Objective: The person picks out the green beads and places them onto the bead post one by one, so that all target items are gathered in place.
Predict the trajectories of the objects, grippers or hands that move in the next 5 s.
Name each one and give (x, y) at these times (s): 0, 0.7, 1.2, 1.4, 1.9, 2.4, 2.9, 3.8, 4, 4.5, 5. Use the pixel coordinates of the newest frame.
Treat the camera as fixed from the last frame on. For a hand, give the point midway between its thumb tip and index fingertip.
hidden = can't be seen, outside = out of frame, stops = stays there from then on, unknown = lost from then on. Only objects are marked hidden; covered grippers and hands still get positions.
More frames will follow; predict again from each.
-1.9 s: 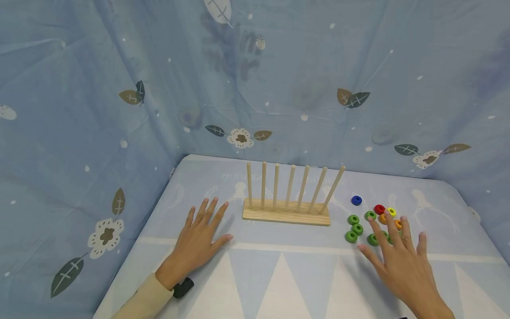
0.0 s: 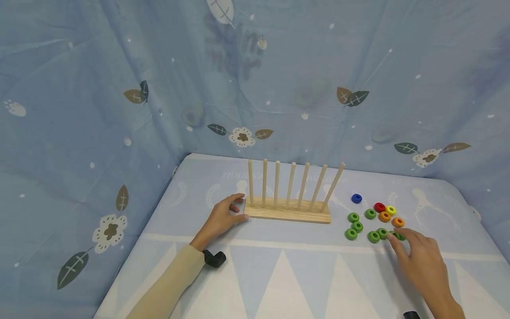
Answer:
green wooden bead: (402, 236) (402, 236) (402, 236) (402, 236) (402, 236) (405, 235) (403, 230) (385, 222) (381, 220) (370, 217) (355, 215)
right hand: (391, 237) (403, 238) (408, 236) (406, 236) (403, 237) (406, 237) (404, 231) (383, 224) (379, 223) (366, 218) (352, 217)

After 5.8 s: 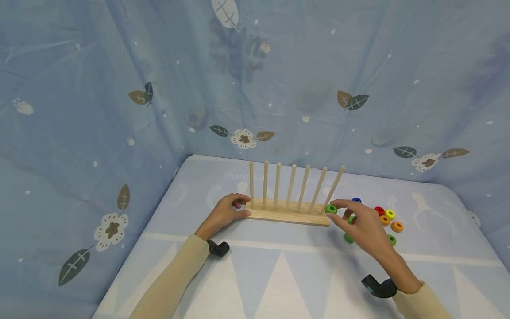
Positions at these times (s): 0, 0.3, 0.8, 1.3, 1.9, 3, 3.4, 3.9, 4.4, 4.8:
green wooden bead: (331, 209) (322, 203) (310, 201) (298, 196) (281, 186) (254, 165) (252, 161) (251, 204) stops
right hand: (328, 211) (320, 205) (307, 203) (295, 198) (277, 189) (251, 166) (248, 161) (250, 162) (264, 175) (278, 183)

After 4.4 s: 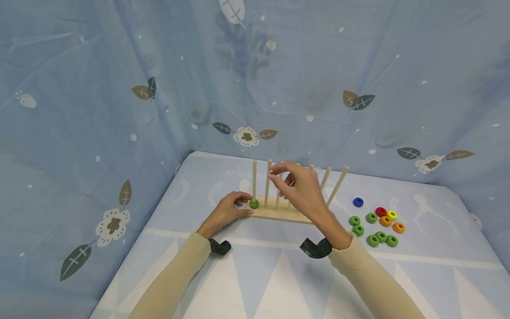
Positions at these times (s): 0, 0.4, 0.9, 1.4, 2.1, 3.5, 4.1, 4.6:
right hand: (268, 174) (282, 183) (300, 195) (316, 204) (340, 219) (390, 239) (394, 243) (393, 243)

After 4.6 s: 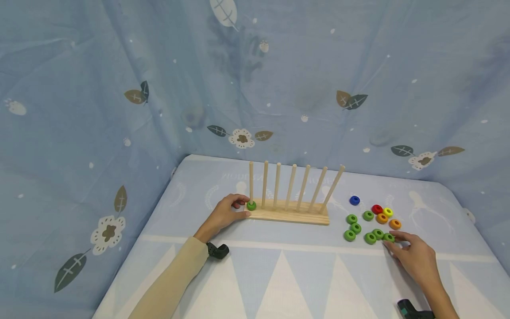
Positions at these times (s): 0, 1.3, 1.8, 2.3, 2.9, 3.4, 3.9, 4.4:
green wooden bead: (389, 238) (383, 229) (376, 228) (366, 223) (356, 221) (346, 220) (338, 218) (332, 219)
right hand: (389, 240) (382, 230) (373, 228) (363, 224) (353, 222) (345, 220) (335, 219) (329, 219)

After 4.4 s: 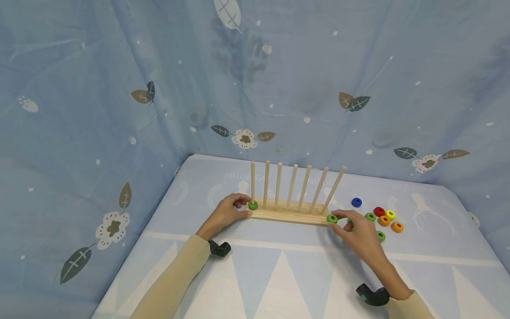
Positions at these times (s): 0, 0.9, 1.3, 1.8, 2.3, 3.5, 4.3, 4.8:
green wooden bead: (331, 219) (315, 217) (306, 215) (292, 214) (283, 210) (264, 189) (257, 164) (254, 162)
right hand: (330, 220) (311, 219) (301, 217) (288, 217) (278, 212) (259, 190) (252, 165) (250, 161)

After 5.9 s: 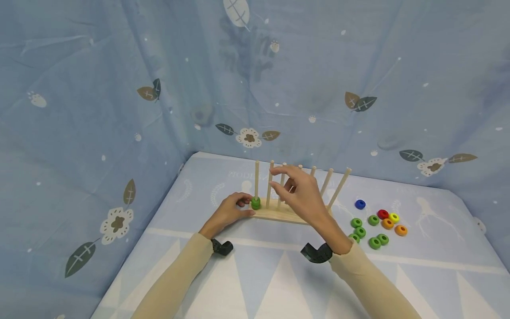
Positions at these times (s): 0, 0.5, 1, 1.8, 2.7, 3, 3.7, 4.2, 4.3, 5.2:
right hand: (269, 178) (282, 192) (296, 202) (318, 216) (339, 231) (348, 237) (365, 244) (371, 246) stops

